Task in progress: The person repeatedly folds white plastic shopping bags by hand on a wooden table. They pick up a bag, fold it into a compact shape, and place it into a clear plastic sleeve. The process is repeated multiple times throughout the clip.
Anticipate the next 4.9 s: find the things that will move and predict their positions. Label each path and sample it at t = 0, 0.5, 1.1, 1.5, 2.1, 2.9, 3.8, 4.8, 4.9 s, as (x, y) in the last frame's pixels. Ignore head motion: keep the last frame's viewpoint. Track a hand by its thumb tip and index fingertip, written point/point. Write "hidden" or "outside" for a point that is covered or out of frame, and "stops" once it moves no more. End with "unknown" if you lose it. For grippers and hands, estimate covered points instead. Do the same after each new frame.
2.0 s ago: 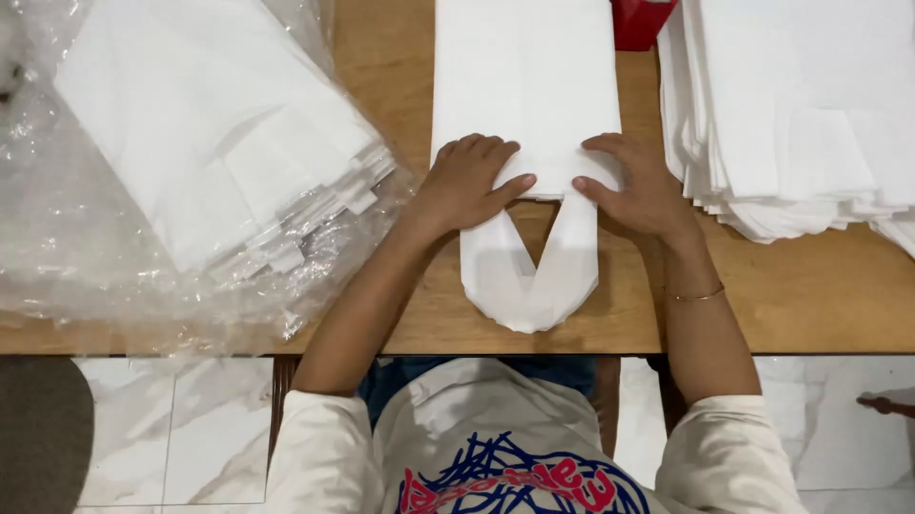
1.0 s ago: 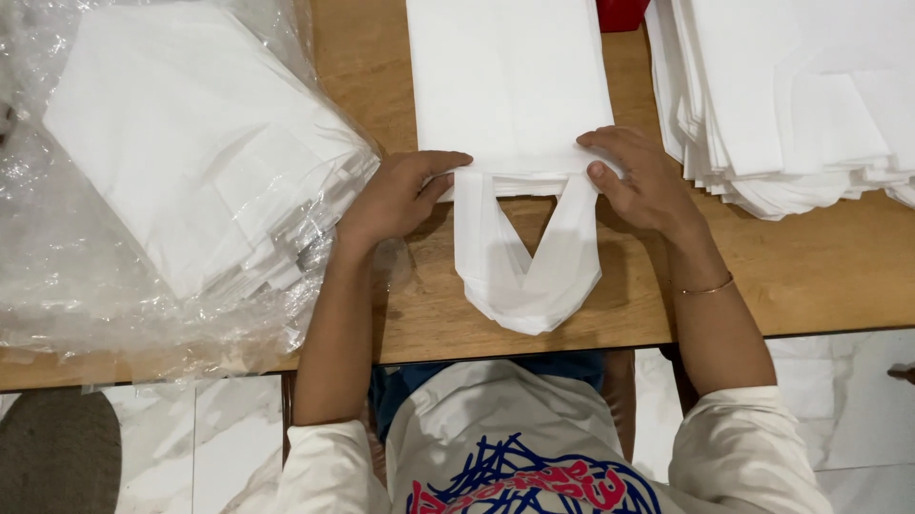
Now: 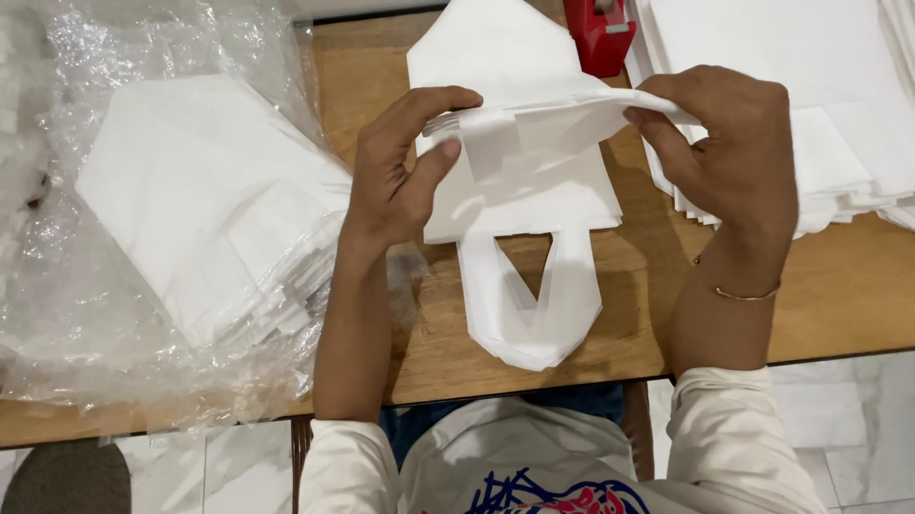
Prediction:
bunch of white bags: (532, 103) (519, 118) (539, 80) (527, 120) (522, 128) (540, 155) (534, 142) (484, 148) (489, 176)
left hand: (453, 138)/(471, 102) (425, 138)/(455, 136) (575, 150)/(614, 121) (529, 194)/(594, 142) (575, 178)/(536, 81) (545, 168)/(508, 125) (535, 127)/(487, 140) (415, 126)/(440, 138) (428, 143)/(456, 162)
right hand: (635, 103)/(637, 96) (609, 144)/(608, 115) (620, 74)/(647, 78) (689, 4)/outside (627, 147)/(591, 78) (649, 148)/(668, 129) (580, 153)/(603, 132) (592, 173)/(603, 155) (549, 196)/(541, 160)

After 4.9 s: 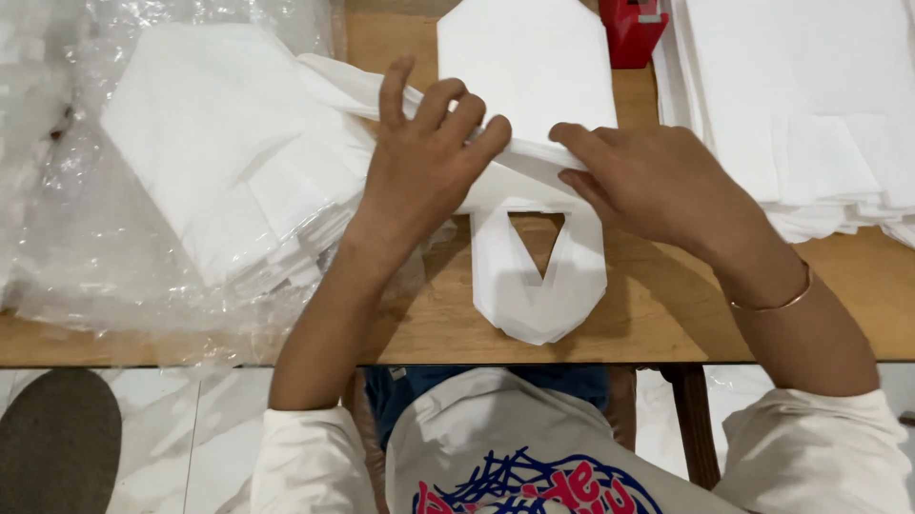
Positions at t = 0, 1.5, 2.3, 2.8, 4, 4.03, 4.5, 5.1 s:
bunch of white bags: (512, 151) (338, 242) (340, 244) (281, 227) (228, 171) (230, 170) (232, 148) (230, 150)
clear plastic sleeve: (250, 183) (230, 225) (282, 190) (284, 179) (258, 189) (260, 189) (236, 188) (243, 183)
left hand: (457, 112)/(483, 132) (302, 273)/(308, 255) (348, 388)/(314, 348) (405, 388)/(352, 350) (341, 252)/(333, 227) (334, 254)/(327, 226) (280, 291)/(309, 270) (312, 286)/(324, 280)
right hand: (568, 176)/(564, 141) (309, 275)/(322, 241) (396, 201)/(384, 182) (394, 200)/(378, 166) (362, 264)/(317, 214) (361, 263)/(314, 215) (315, 221)/(284, 201) (316, 217)/(285, 202)

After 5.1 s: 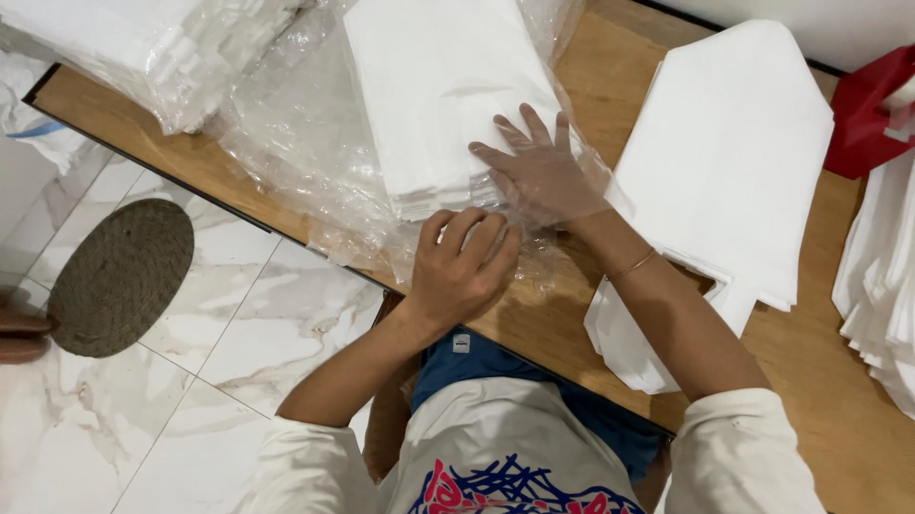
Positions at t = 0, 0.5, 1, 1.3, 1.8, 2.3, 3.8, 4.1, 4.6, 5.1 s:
bunch of white bags: (726, 160) (726, 160) (726, 160) (724, 171) (721, 175) (741, 165) (854, 144) (811, 155) (817, 177) (786, 203)
left hand: (508, 234)/(514, 234) (723, 314)/(749, 261) (665, 261)/(667, 223) (625, 260)/(661, 226) (620, 239)/(648, 229) (677, 207)/(699, 197) (796, 264)/outside (772, 196)/(886, 179) (775, 235)/(854, 211) (808, 226)/(876, 160)
right hand: (495, 175)/(471, 149) (729, 266)/(734, 227) (739, 282)/(764, 254) (733, 284)/(762, 255) (747, 279)/(763, 256) (775, 274)/(802, 248) outside outside outside (853, 275)/(858, 183)

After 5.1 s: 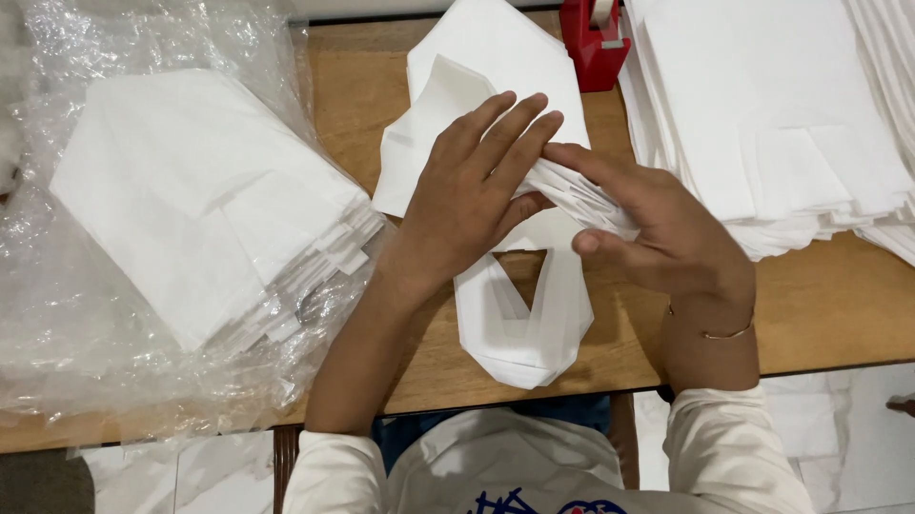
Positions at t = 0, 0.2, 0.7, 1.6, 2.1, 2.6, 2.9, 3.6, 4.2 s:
bunch of white bags: (536, 168) (540, 171) (579, 180) (540, 168) (512, 157) (509, 151) (502, 159) (440, 262) (390, 351)
clear plastic sleeve: (216, 231) (216, 231) (216, 231) (216, 231) (216, 231) (216, 231) (216, 231) (202, 240) (195, 258)
left hand: (552, 188)/(552, 119) (547, 186)/(547, 140) (543, 177)/(510, 151) (504, 150)/(496, 180) (443, 139)/(429, 151) (408, 152)/(450, 146) (430, 152)/(462, 155) (278, 296)/(263, 306) (236, 231)/(219, 260)
right hand: (576, 241)/(547, 147) (554, 235)/(548, 154) (726, 182)/(740, 165) (603, 160)/(632, 151) (623, 149)/(634, 148) (632, 137)/(635, 143) (567, 166)/(567, 162) (505, 276)/(488, 222) (421, 340)/(356, 306)

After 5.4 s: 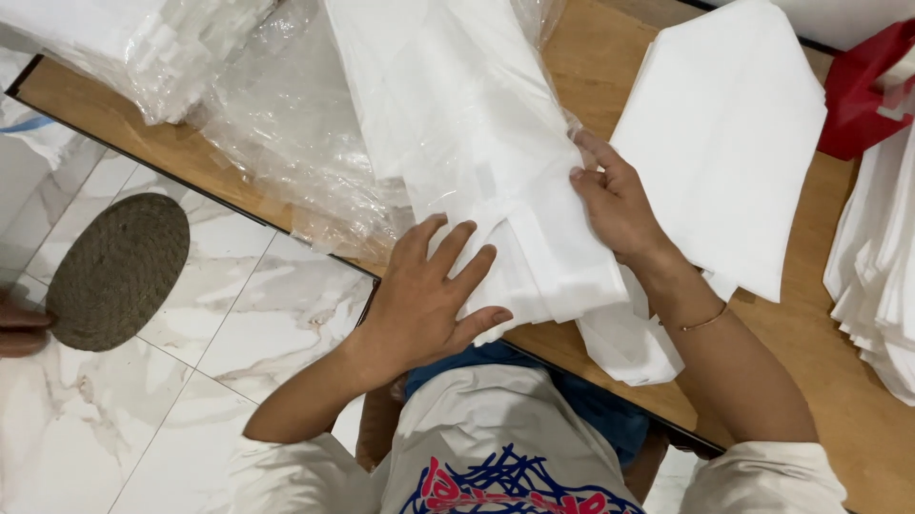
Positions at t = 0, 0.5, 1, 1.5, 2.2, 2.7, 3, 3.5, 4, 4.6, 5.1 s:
bunch of white bags: (508, 186) (490, 191) (471, 154) (454, 101) (439, 64) (444, 70) (431, 55) (437, 72) (433, 69) stops
left hand: (510, 311)/(494, 248) (526, 361)/(528, 280) (510, 280)/(534, 244) (484, 228)/(490, 179) (457, 193)/(479, 178) (345, 211)/(367, 191) (317, 166)/(343, 155) (501, 291)/(494, 268) (467, 237)/(442, 200) (464, 223)/(452, 193) (662, 298)/(687, 250)
right hand: (580, 175)/(578, 144) (571, 193)/(562, 144) (561, 222)/(575, 175) (510, 214)/(496, 183) (493, 175)/(490, 125) (473, 170)/(454, 132) (460, 158)/(449, 116) (461, 168)/(462, 133) (486, 183)/(469, 139) (477, 214)/(483, 203) (682, 236)/(681, 219)

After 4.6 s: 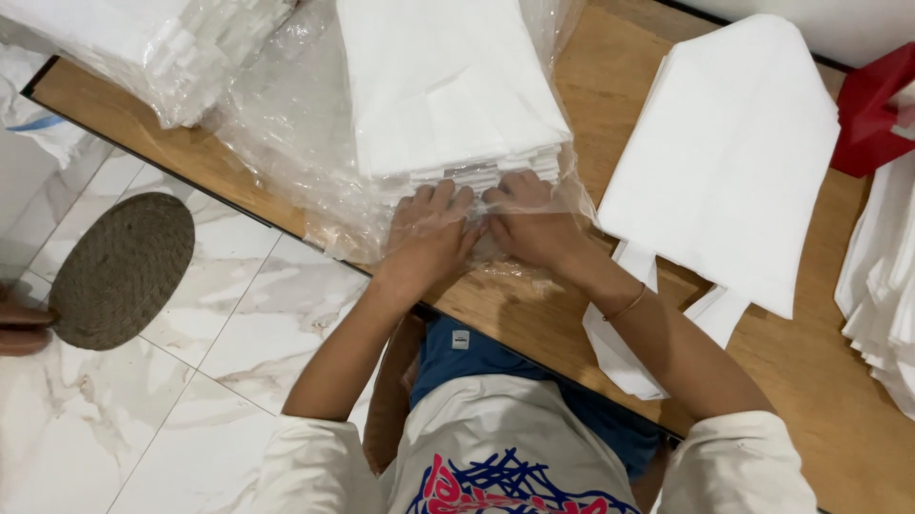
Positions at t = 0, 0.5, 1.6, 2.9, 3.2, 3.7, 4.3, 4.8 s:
bunch of white bags: (729, 164) (729, 164) (737, 168) (842, 147) (814, 149) (857, 133) (788, 174) (792, 191)
left hand: (478, 231)/(467, 201) (680, 311)/(706, 264) (633, 227)/(651, 216) (828, 144)/(824, 118) (806, 105)/(805, 146) (797, 244)/outside (745, 261)/(836, 250) (834, 228)/(876, 157)
right hand: (490, 221)/(496, 211) (699, 249)/(698, 232) (766, 264)/(767, 247) outside outside outside outside (853, 270)/(875, 182)

